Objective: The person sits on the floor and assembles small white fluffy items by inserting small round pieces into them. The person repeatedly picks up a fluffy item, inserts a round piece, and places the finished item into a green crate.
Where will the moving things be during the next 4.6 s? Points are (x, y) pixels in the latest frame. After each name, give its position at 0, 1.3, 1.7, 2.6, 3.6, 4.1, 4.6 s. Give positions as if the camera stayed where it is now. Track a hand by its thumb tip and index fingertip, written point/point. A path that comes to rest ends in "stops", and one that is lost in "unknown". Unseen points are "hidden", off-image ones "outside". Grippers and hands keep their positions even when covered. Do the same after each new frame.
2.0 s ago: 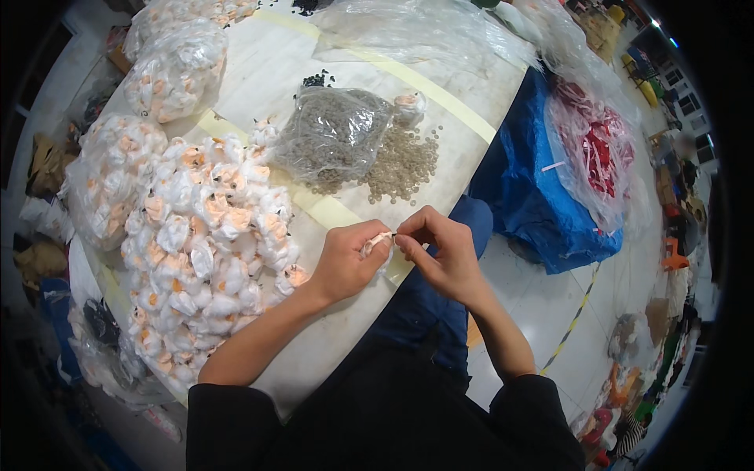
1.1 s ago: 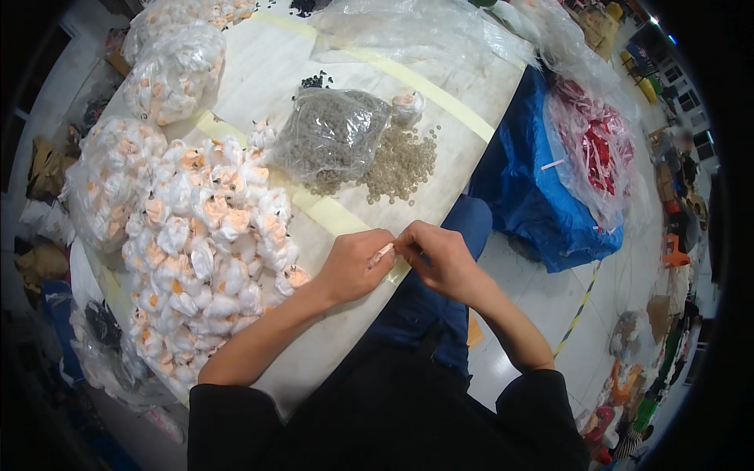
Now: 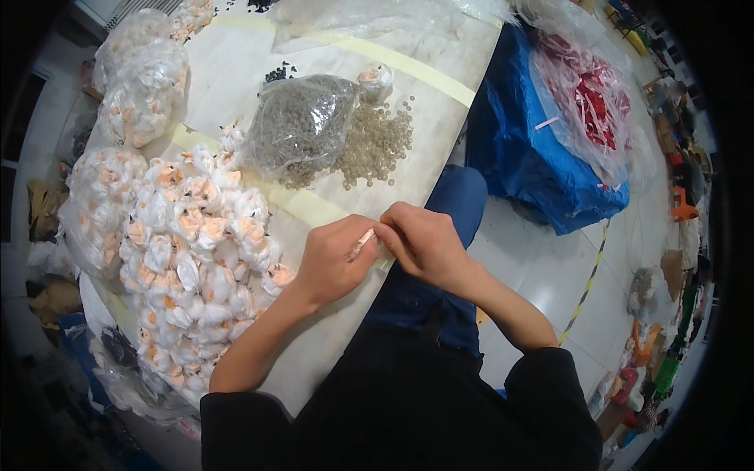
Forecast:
white and peach fluffy fabric piece: (362, 244) (380, 216) (390, 214) (395, 224) (385, 217) (373, 222) (364, 257)
left hand: (371, 238)/(377, 230) (369, 205)/(360, 165) (380, 232)/(370, 194) (387, 246)/(384, 203) (387, 238)/(384, 226) (379, 231)/(373, 209) (373, 245)/(367, 246)
right hand: (380, 229)/(389, 225) (400, 196)/(401, 178) (415, 197)/(418, 181) (407, 201)/(409, 190) (422, 213)/(425, 216) (389, 220)/(395, 226) (375, 233)/(382, 247)

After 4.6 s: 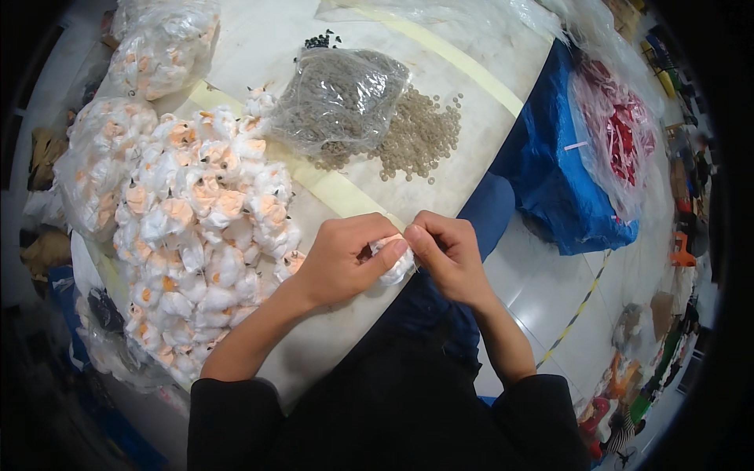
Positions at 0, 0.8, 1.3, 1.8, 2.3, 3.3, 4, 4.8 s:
white and peach fluffy fabric piece: (391, 257) (381, 254) (362, 233) (362, 226) (357, 233) (364, 230) (373, 242) (384, 260)
left hand: (406, 247)/(395, 245) (395, 246)/(389, 249) (370, 218)/(368, 228) (371, 212)/(371, 221) (365, 221)/(363, 221) (370, 219)/(370, 217) (386, 237)/(385, 237) (395, 257)/(398, 249)
right hand: (408, 233)/(410, 248) (398, 233)/(403, 243) (412, 156)/(413, 150) (386, 130)/(389, 126) (348, 157)/(342, 146) (368, 149)/(371, 147) (397, 233)/(400, 224) (404, 261)/(413, 254)

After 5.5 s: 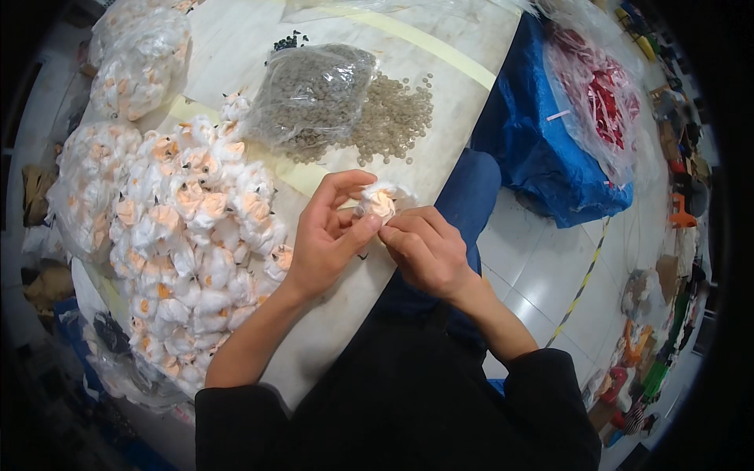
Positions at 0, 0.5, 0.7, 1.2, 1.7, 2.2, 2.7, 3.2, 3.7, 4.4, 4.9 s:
white and peach fluffy fabric piece: (379, 201) (369, 210) (364, 204) (366, 204) (369, 206) (369, 208) (367, 246) (355, 231) stops
left hand: (374, 218)/(370, 179) (370, 216)/(372, 191) (374, 214)/(367, 190) (362, 207)/(362, 185) (353, 208)/(364, 211) (368, 218)/(371, 194) (390, 238)/(378, 239) (364, 221)/(364, 222) (357, 214)/(359, 218) stops
right hand: (390, 238)/(386, 226) (392, 217)/(397, 205) (389, 213)/(391, 203) (378, 224)/(384, 202) (372, 224)/(381, 203) (380, 218)/(388, 214) (386, 228)/(386, 234) (375, 209)/(382, 206) (410, 115)/(411, 110) (411, 117)/(414, 115) (399, 153)/(398, 143)

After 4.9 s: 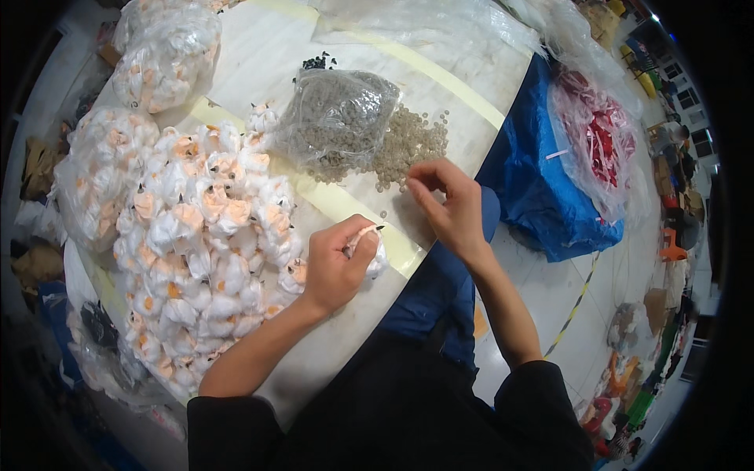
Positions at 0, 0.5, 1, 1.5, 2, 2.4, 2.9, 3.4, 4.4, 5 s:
white and peach fluffy fabric piece: (368, 247) (355, 241) (354, 240) (359, 244) (372, 253) (375, 254) (379, 262) (383, 266) (410, 248) (408, 254)
left hand: (373, 234)/(373, 239) (358, 225)/(361, 231) (359, 225)/(360, 233) (361, 226)/(362, 231) (378, 239)/(380, 242) (383, 246)/(384, 247) (390, 258)/(388, 257) (394, 260)/(390, 260) (392, 253)/(389, 238) (390, 262)/(388, 258)
right hand: (414, 183)/(414, 173) (391, 212)/(394, 198) (403, 184)/(407, 174) (382, 186)/(386, 182) (394, 227)/(389, 225) (394, 241)/(394, 231) (396, 258)/(401, 251) (404, 254)/(402, 250) (404, 251)/(407, 236) (405, 261)/(401, 239)

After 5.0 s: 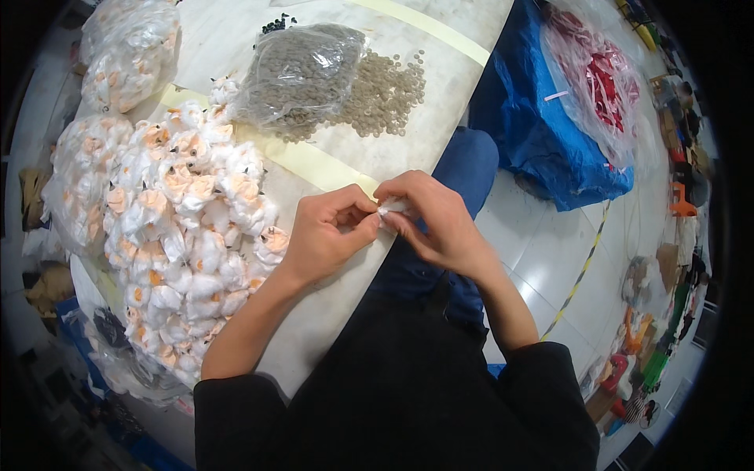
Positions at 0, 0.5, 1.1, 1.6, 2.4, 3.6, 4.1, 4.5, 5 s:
white and peach fluffy fabric piece: (392, 208) (389, 208) (405, 235) (467, 245) (419, 258) (414, 237) (393, 234) (395, 243) (402, 238)
left hand: (375, 219)/(372, 215) (369, 221)/(370, 207) (374, 230)/(376, 220) (302, 206)/(313, 205) (401, 266)/(395, 255) (385, 245)/(382, 239) (379, 234)/(375, 236) (379, 239)/(380, 227) (380, 238)/(389, 226)
right hand: (390, 217)/(381, 192) (387, 219)/(379, 192) (403, 247)/(396, 213) (456, 248)/(458, 211) (411, 267)/(412, 241) (401, 248)/(395, 230) (399, 239)/(396, 224) (405, 247)/(398, 234) (408, 242)/(405, 231)

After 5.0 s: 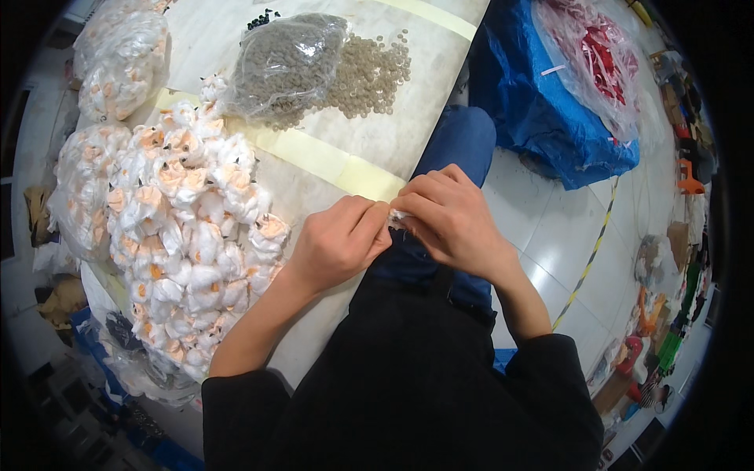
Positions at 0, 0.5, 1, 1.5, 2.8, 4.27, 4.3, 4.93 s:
white and peach fluffy fabric piece: (398, 218) (401, 211) (396, 203) (400, 199) (427, 190) (329, 187) (323, 182) (331, 178)
left hand: (376, 219)/(383, 206) (364, 208)/(370, 201) (374, 213)/(370, 203) (376, 202)/(377, 207) (355, 195)/(348, 190) (346, 188)/(346, 172) (344, 182)/(344, 166) (341, 173)/(343, 165)
right hand: (405, 221)/(400, 209) (391, 219)/(393, 203) (395, 211)/(392, 196) (395, 204)/(391, 194) (427, 198)/(425, 183) (345, 173)/(355, 177) (342, 166)/(352, 172) (345, 156)/(355, 163)

